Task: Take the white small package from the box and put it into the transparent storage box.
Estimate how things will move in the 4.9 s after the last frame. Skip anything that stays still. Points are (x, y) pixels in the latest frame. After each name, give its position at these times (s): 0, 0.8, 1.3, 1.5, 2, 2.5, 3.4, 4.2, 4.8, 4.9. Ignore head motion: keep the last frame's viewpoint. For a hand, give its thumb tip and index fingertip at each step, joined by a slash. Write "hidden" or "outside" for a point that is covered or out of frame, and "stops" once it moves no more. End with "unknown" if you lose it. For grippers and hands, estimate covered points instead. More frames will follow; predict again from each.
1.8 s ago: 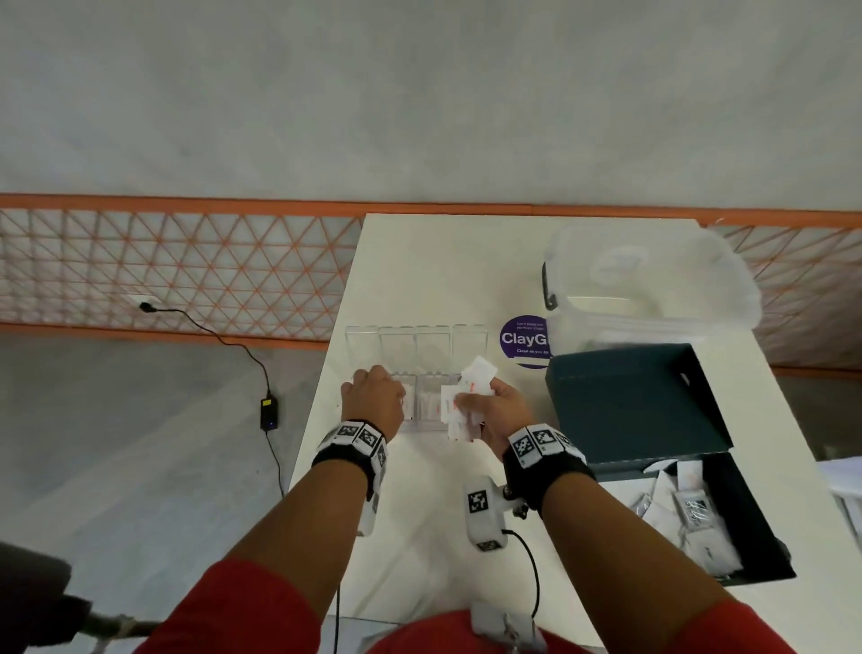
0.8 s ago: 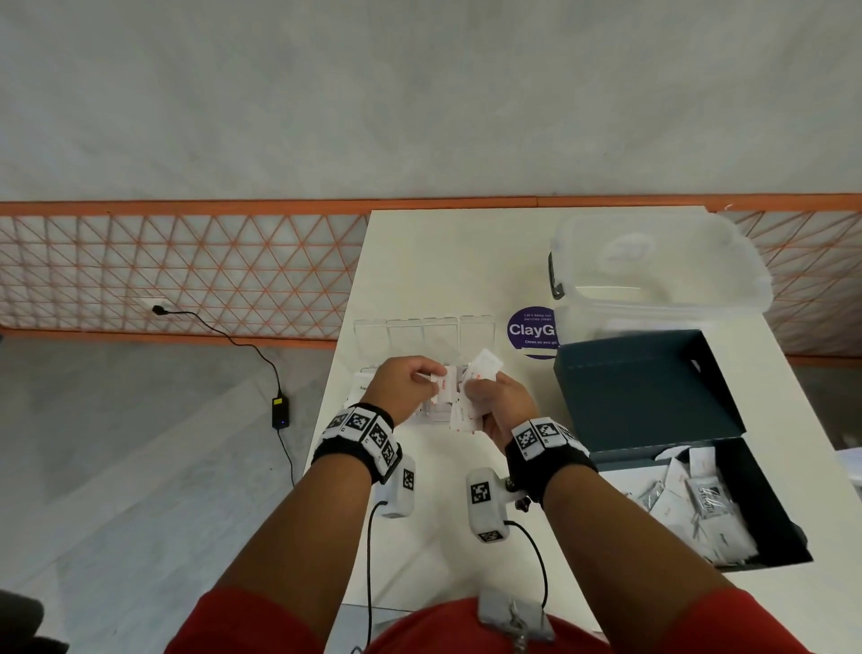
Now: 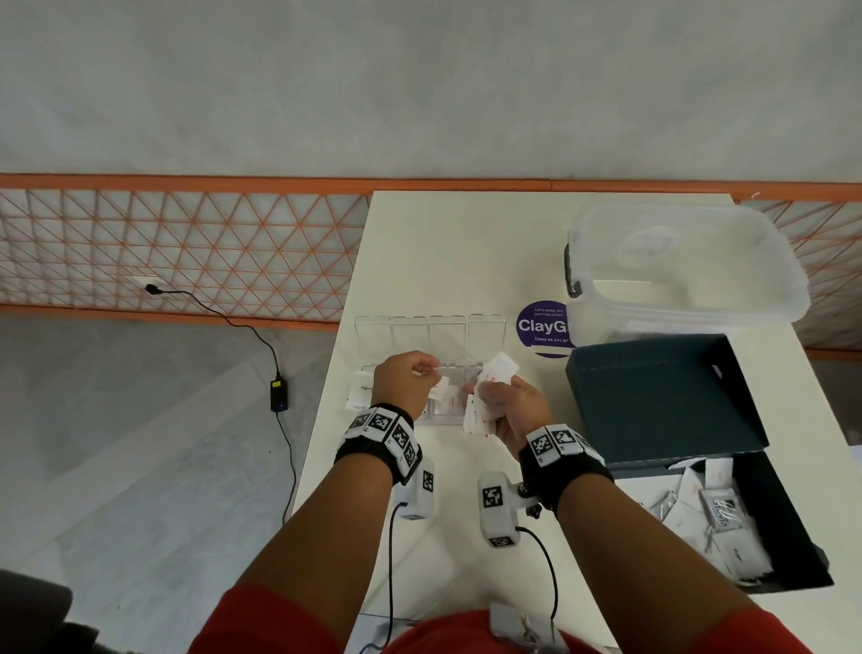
bunch of small white packets: (488, 392) (492, 394) (492, 394) (501, 393) (503, 397) (505, 397) (505, 397) (484, 393) (495, 395) (496, 393)
small white packet: hidden hidden (476, 378) (456, 380) (445, 384) (455, 399) (457, 398) hidden hidden hidden
small white packet: hidden hidden hidden hidden hidden hidden hidden (472, 371) (449, 393) (451, 394)
left hand: (433, 370)/(437, 362) (450, 392)/(442, 394) (475, 381)/(470, 375) (455, 379)/(462, 367) (437, 363)/(449, 351) (442, 389)/(450, 382) (441, 387)/(445, 394) (466, 378)/(463, 366) (441, 382)/(447, 376) (442, 383)/(448, 376)
right hand: (481, 394)/(473, 383) (489, 391)/(484, 376) (484, 393)/(478, 377) (498, 397)/(489, 382) (501, 397)/(493, 382) (501, 398)/(493, 382) (500, 395)/(495, 382) (476, 386)/(469, 375) (494, 391)/(485, 380) (495, 390)/(486, 380)

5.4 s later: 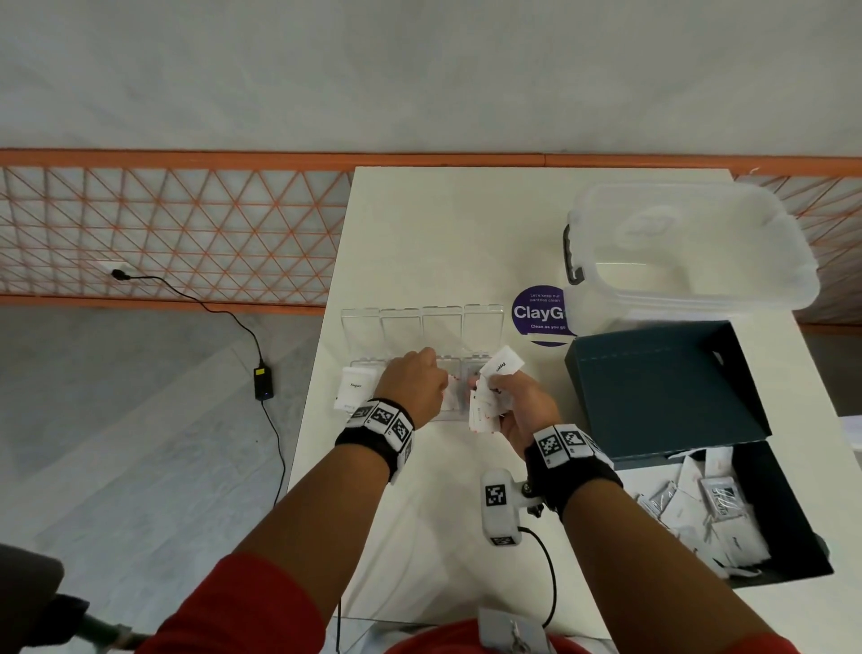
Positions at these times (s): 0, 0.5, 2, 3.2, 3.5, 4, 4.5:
bunch of small white packets: (492, 388) (468, 406) (493, 406) (470, 415) (467, 415) (460, 423) (450, 432)
small white packet: hidden (475, 368) (410, 387) hidden hidden hidden hidden
left hand: (439, 381)/(445, 383) (469, 370)/(469, 359) (403, 382)/(406, 373) (395, 375)/(401, 367) (390, 377)/(399, 379) (402, 377)/(403, 378) (455, 405)/(451, 383)
right hand: (491, 384)/(482, 373) (463, 393)/(458, 384) (502, 403)/(483, 375) (471, 412)/(462, 387) (468, 413)/(458, 388) (474, 420)/(453, 393) (460, 431)/(448, 400)

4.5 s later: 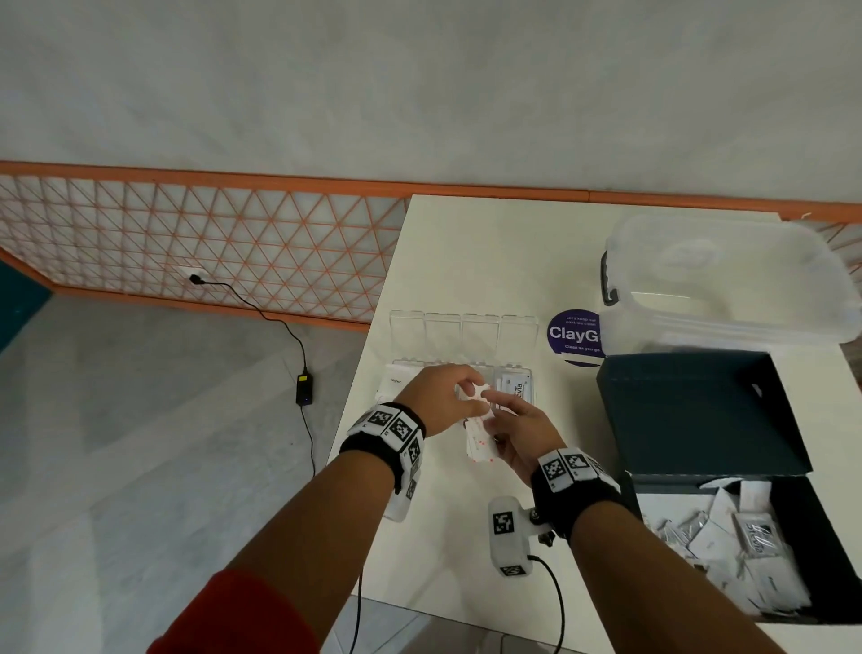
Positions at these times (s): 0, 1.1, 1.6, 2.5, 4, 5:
bunch of small white packets: (480, 432) (501, 425) (510, 416) (503, 419) (512, 398) hidden
left hand: (486, 404)/(485, 384) (462, 381)/(457, 393) (479, 388)/(469, 371) (480, 396)/(480, 390) (479, 377)/(483, 379) (482, 387)/(499, 355)
right hand: (489, 431)/(480, 401) (502, 424)/(502, 401) (518, 415)/(511, 392) (502, 412)/(507, 391) (513, 393)/(525, 378) (498, 395)/(505, 385)

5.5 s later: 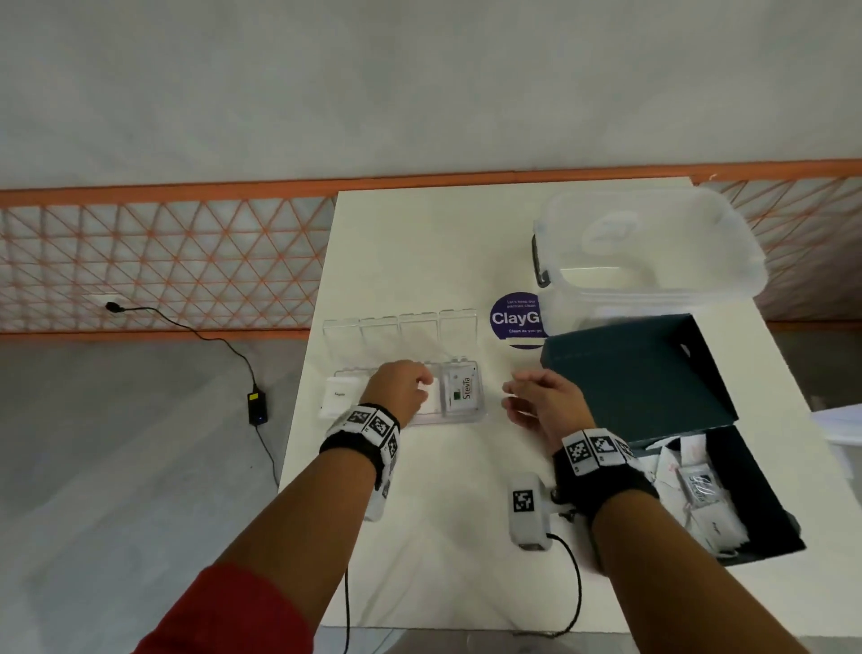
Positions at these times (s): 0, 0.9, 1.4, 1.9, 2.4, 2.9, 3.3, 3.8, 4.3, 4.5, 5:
left hand: (421, 391)/(429, 381) (526, 407)/(534, 405) (661, 519)/(664, 501) (666, 547)/(652, 481) (647, 556)/(655, 486) (643, 566)/(656, 492) (641, 495)/(644, 486) (585, 484)/(585, 451) (587, 484)/(586, 453) (589, 482)/(586, 452) (601, 485)/(588, 447)
right hand: (512, 386)/(515, 378) (613, 400)/(619, 391) (695, 443)/(695, 440) (684, 463)/(671, 460) (709, 516)/(681, 488) (722, 543)/(715, 532) (701, 515)/(669, 497) (616, 532)/(600, 482) (599, 550)/(604, 526) (631, 549)/(629, 537) (642, 501)/(632, 490)

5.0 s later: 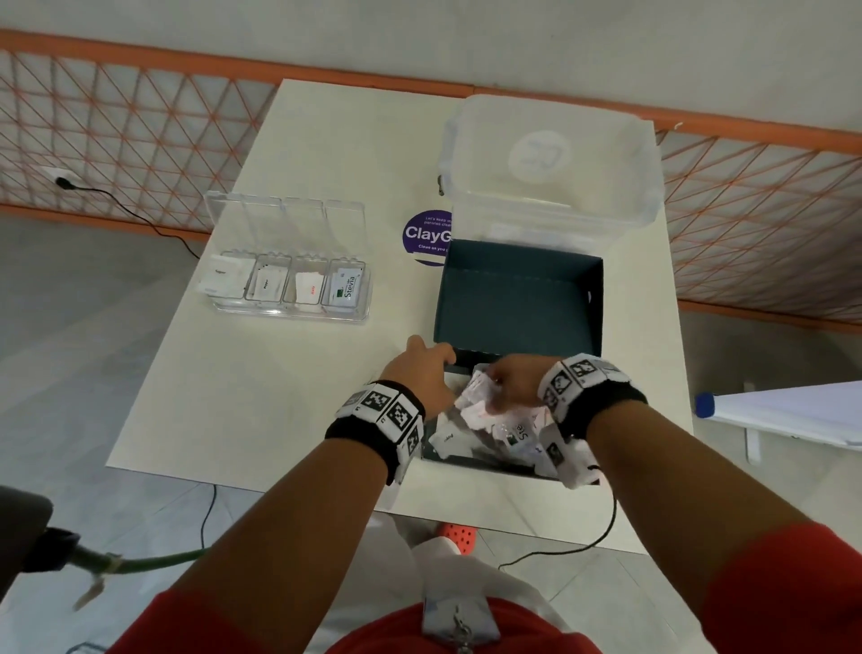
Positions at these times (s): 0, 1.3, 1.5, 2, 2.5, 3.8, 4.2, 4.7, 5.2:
bunch of white and green-printed packets: (482, 399) (325, 274) (311, 275) (295, 287) (341, 278) (333, 305) (351, 318) (380, 324) (384, 319)
small white packet: hidden (317, 265) (303, 263) (268, 261) (257, 248) hidden hidden hidden hidden
white Stevia packet: hidden hidden hidden hidden hidden (330, 257) (302, 245) (339, 277) (352, 283)
white Stevia packet: hidden hidden hidden hidden hidden hidden (370, 288) (396, 295) (399, 292)
left hand: (449, 389)/(450, 357) (333, 303)/(301, 257) (307, 296)/(285, 261) (271, 261)/(266, 256) (246, 242)/(251, 229) (330, 266)/(328, 251) (306, 252)/(280, 250) (332, 280)/(341, 262) (350, 290)/(355, 270)
right hand: (486, 410)/(482, 401) (320, 287)/(320, 257) (301, 284)/(307, 255) (285, 282)/(289, 254) (332, 272)/(342, 245) (335, 275)/(329, 265) (353, 292)/(346, 282) (381, 300)/(375, 293) (386, 295)/(380, 290)

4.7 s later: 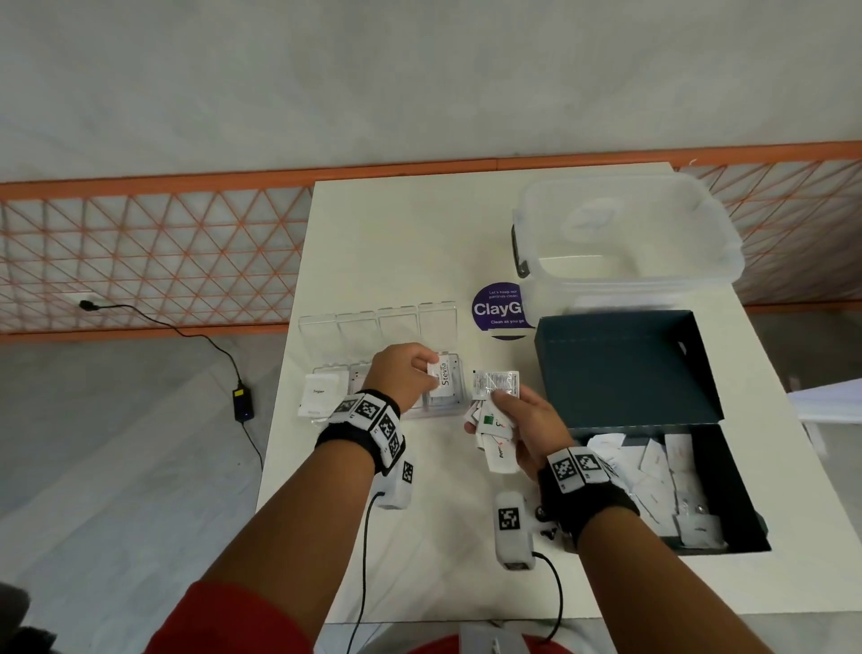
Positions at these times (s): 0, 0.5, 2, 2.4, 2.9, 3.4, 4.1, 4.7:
bunch of white and green-printed packets: (494, 418) (497, 412) (482, 427) (483, 426) (472, 439) (444, 437) (435, 415) (420, 424)
white Stevia packet: (497, 383) (498, 379) (445, 384) (445, 379) (444, 369) stops
small white packet: hidden hidden hidden hidden hidden (402, 389) (370, 390) hidden
left hand: (434, 381)/(439, 361) (450, 385)/(446, 363) (434, 387)/(441, 380) (438, 397)/(446, 379) (469, 398)/(454, 380) (391, 390)/(387, 378) (359, 385)/(361, 372) (410, 386)/(400, 376)
right hand: (492, 394)/(480, 386) (494, 388)/(483, 382) (475, 393)/(468, 386) (477, 391)/(468, 384) (458, 401)/(456, 391) (448, 421)/(431, 392) (429, 394)/(417, 376) (394, 406)/(396, 384)

